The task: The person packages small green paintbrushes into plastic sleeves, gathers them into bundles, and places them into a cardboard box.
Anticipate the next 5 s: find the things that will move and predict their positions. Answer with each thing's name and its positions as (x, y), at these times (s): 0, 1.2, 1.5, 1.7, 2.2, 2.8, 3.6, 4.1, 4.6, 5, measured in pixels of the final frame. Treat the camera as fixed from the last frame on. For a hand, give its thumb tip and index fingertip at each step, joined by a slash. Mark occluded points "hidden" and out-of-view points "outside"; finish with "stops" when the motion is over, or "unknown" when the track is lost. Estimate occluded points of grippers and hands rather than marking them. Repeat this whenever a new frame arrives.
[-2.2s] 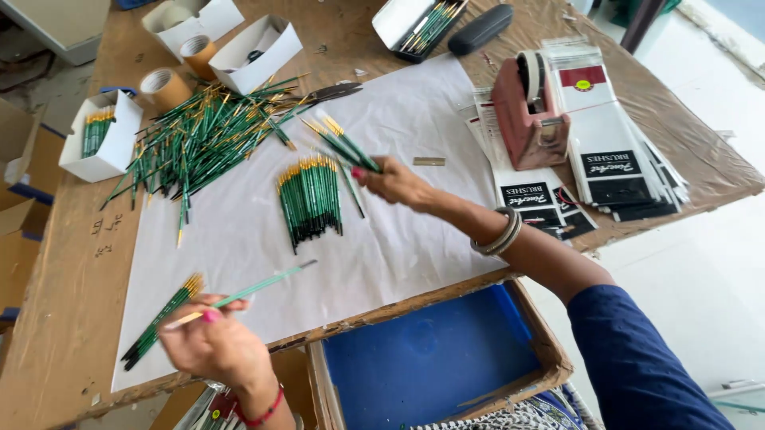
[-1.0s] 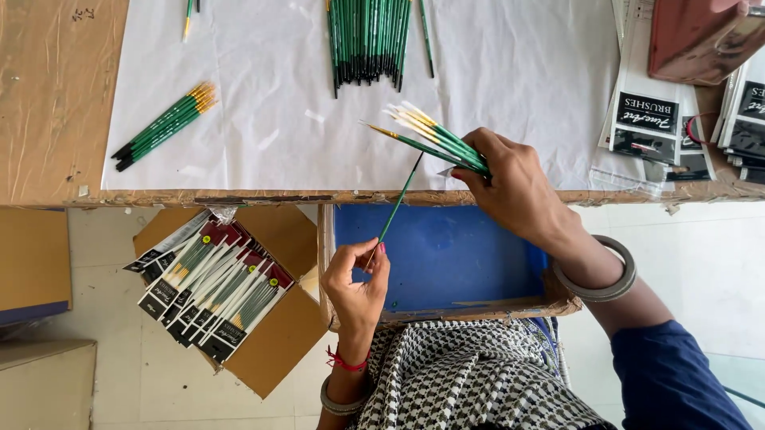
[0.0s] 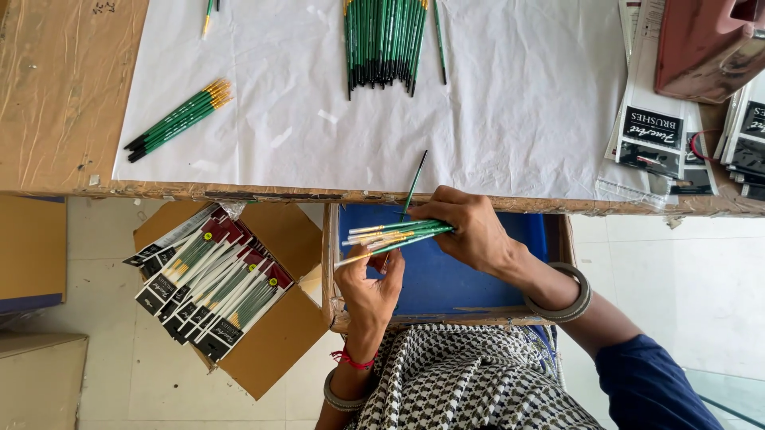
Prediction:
bunch of green paintbrushes: (400, 235) (400, 215) (470, 137) (473, 162) (505, 84) (508, 118) (445, 137) stops
green paintbrush: (408, 203) (408, 198) (412, 207) (423, 208) (418, 205) (471, 134) hidden hidden hidden hidden
left hand: (395, 246)/(390, 239) (397, 246)/(392, 244) (398, 245)/(393, 236) (410, 245)/(407, 239) (376, 240)/(375, 233) (427, 137)/(392, 78) (468, 169)/(485, 153) (474, 175)/(485, 157) (468, 171)/(469, 155) (445, 149)/(450, 136)
right hand: (437, 228)/(411, 207) (427, 225)/(408, 204) (477, 159)/(475, 150) (470, 171)/(467, 150) (484, 132)/(470, 121) (455, 151)/(454, 157) (433, 177)/(429, 167) (433, 181)/(429, 162) (432, 182)/(430, 162) (431, 182)/(427, 170)

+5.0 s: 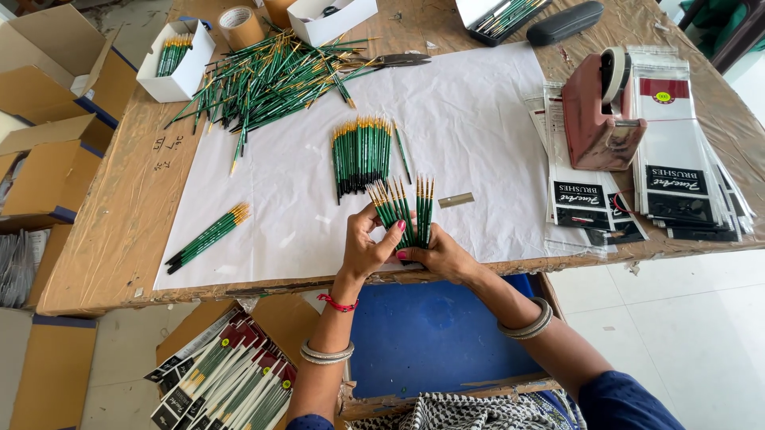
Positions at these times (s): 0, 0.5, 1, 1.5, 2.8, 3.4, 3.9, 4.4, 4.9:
green paintbrush: (382, 211) (335, 200) hidden hidden hidden hidden hidden hidden hidden
green paintbrush: hidden hidden hidden hidden hidden hidden (377, 211) (329, 226) hidden
left hand: (401, 222)/(404, 212) (320, 182)/(325, 180) (412, 212)/(425, 191) (419, 203)/(423, 194) (398, 232)/(395, 223) (396, 232)/(400, 227) (387, 226)/(388, 225) (313, 224)/(319, 222) (365, 174)/(376, 171)

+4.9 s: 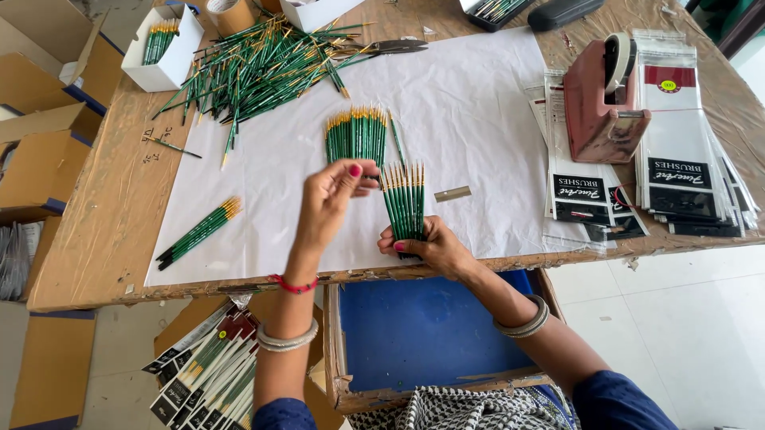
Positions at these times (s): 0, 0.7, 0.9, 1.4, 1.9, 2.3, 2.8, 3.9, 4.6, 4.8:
bunch of green paintbrushes: (405, 205) (409, 205) (413, 202) (392, 207) (388, 202) (321, 232) (305, 224) (317, 186) (263, 195) (260, 198)
green paintbrush: hidden hidden hidden hidden (424, 204) (428, 203) (410, 120) hidden hidden hidden
left hand: (358, 166)/(370, 163) (390, 191)/(391, 191) (361, 184)/(371, 186) (374, 186)/(382, 192) (410, 196)/(411, 193) (340, 209)/(346, 221) (320, 211)/(328, 236) (314, 201)/(311, 211) (278, 201)/(253, 200) (274, 201)/(249, 201)
right hand: (396, 246)/(385, 238) (397, 243)/(383, 230) (399, 240)/(386, 225) (399, 240)/(383, 227) (404, 242)/(391, 234) (406, 233)/(388, 216) (407, 137)/(422, 132) (406, 230)/(395, 217) (368, 131)/(398, 129) (371, 134)/(395, 128)

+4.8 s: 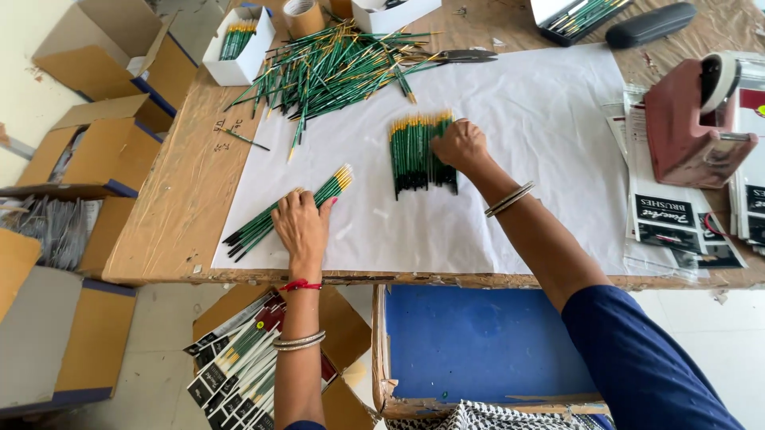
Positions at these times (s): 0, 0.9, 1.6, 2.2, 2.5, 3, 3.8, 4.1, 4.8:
bunch of green paintbrushes: (320, 195) (325, 212) stops
bunch of green paintbrushes: (445, 155) (497, 221) (483, 221) (479, 221) (477, 223) (475, 223) (476, 226) (480, 225) (484, 225)
left hand: (332, 199)/(308, 197) (412, 216)/(429, 203) (495, 245)/(496, 237) (499, 251)/(501, 241) (495, 253)/(505, 238) (495, 253)/(500, 244) (437, 212)/(448, 203) (454, 217)/(451, 208) (470, 213)/(465, 216)
right hand: (430, 141)/(455, 137) (475, 242)/(469, 248) (468, 256)/(462, 250) (469, 260)/(464, 251) (469, 258)/(467, 245) (467, 261)/(467, 243) (465, 264)/(455, 252) (466, 263)/(456, 249) (469, 260)/(455, 245)

